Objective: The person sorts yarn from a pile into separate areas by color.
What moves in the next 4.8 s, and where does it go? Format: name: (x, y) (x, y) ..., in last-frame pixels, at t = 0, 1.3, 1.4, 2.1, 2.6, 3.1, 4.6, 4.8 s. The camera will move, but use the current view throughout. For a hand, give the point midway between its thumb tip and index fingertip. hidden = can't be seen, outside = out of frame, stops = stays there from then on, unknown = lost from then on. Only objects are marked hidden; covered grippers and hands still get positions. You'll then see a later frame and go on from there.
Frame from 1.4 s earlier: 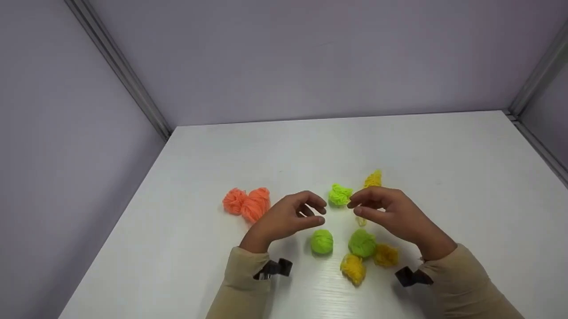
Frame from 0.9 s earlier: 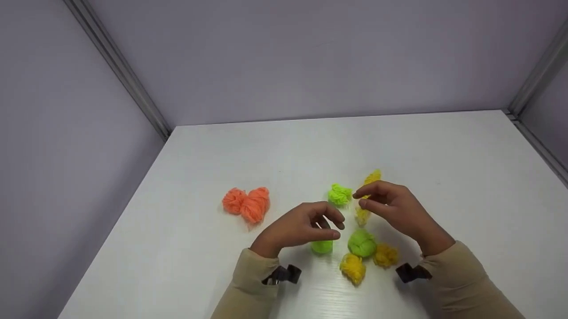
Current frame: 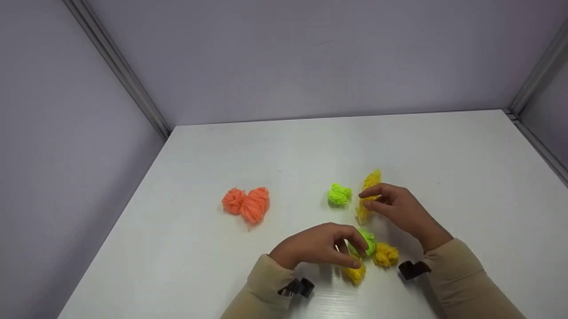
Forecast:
long yellow yarn skein: (367, 195) (369, 189) (368, 189) (373, 198) (375, 196) (379, 194) (391, 191) (397, 190)
oval yellow yarn ball: (355, 272) (354, 270) (355, 271) (357, 274) (361, 272) (375, 258) (385, 254) (385, 254)
left hand: (363, 256) (362, 271) (362, 273) (364, 276) (368, 273) (379, 256) (384, 249) (383, 249)
right hand: (362, 198) (362, 204) (363, 202) (380, 204) (381, 201) (384, 199) (395, 196) (401, 194)

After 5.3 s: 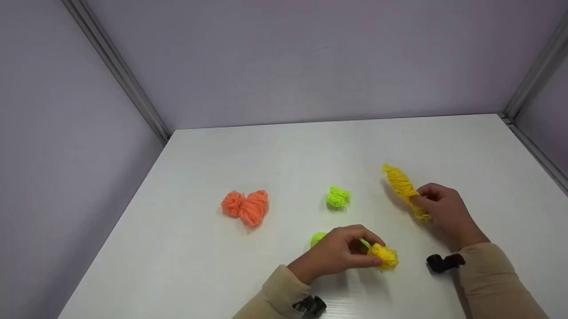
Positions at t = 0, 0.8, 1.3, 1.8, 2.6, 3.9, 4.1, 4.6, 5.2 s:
long yellow yarn skein: (405, 190) (425, 190) (435, 191) (441, 194) (436, 196) (436, 196) (435, 195) (435, 196) (439, 200)
oval yellow yarn ball: (383, 256) (383, 257) (384, 257) (384, 257) (380, 244) (418, 225) (423, 225) (432, 223) (437, 225)
left hand: (381, 251) (382, 252) (382, 252) (382, 252) (378, 240) (416, 221) (421, 222) (431, 220) (435, 221)
right hand: (410, 195) (431, 194) (441, 194) (448, 197) (447, 199) (445, 199) (445, 198) (445, 200) (450, 201)

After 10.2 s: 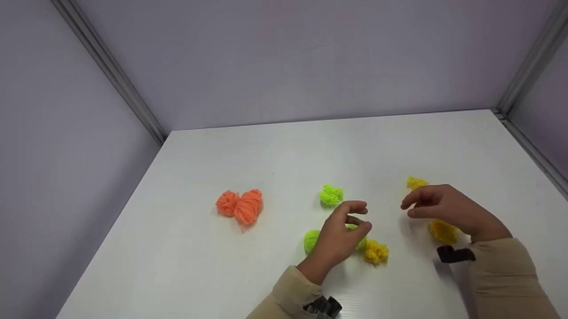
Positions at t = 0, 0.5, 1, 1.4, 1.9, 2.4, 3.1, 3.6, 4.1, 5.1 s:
small knotted yellow yarn ball: (375, 253) (375, 253) (375, 253) (375, 253) (375, 253) (372, 254) (372, 256) (374, 253) (374, 250) (385, 236)
left hand: (369, 212) (360, 212) (346, 210) (335, 213) (324, 220) (322, 232) stops
right hand: (405, 207) (393, 212) (378, 233) (376, 239) (375, 243) (374, 248) (377, 250) (379, 247) (381, 245) (391, 230)

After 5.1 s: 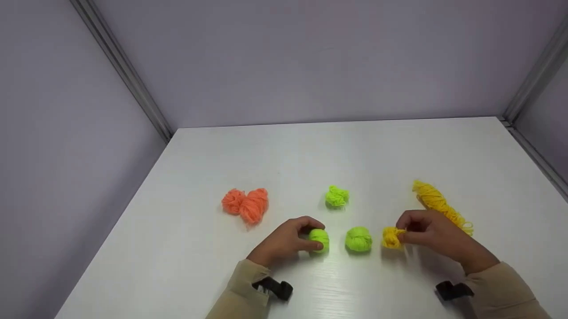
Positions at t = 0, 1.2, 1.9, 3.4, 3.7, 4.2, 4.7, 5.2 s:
small knotted yellow yarn ball: (392, 237) (406, 218) (415, 214) (426, 215) (426, 218) (425, 223) stops
right hand: (397, 232) (412, 216) (421, 213) (432, 212) (432, 214) (429, 214) (427, 212) (417, 214)

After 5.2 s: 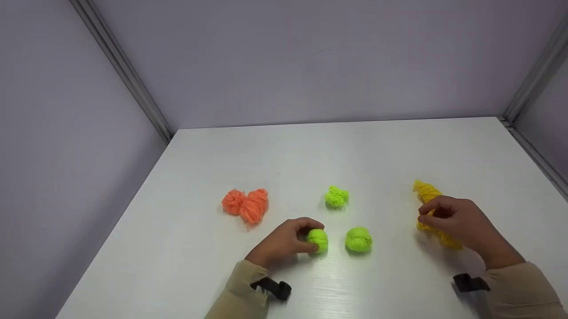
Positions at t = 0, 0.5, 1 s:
left hand: (322, 236) (321, 233) (319, 223)
right hand: (417, 215) (405, 217) (393, 221)

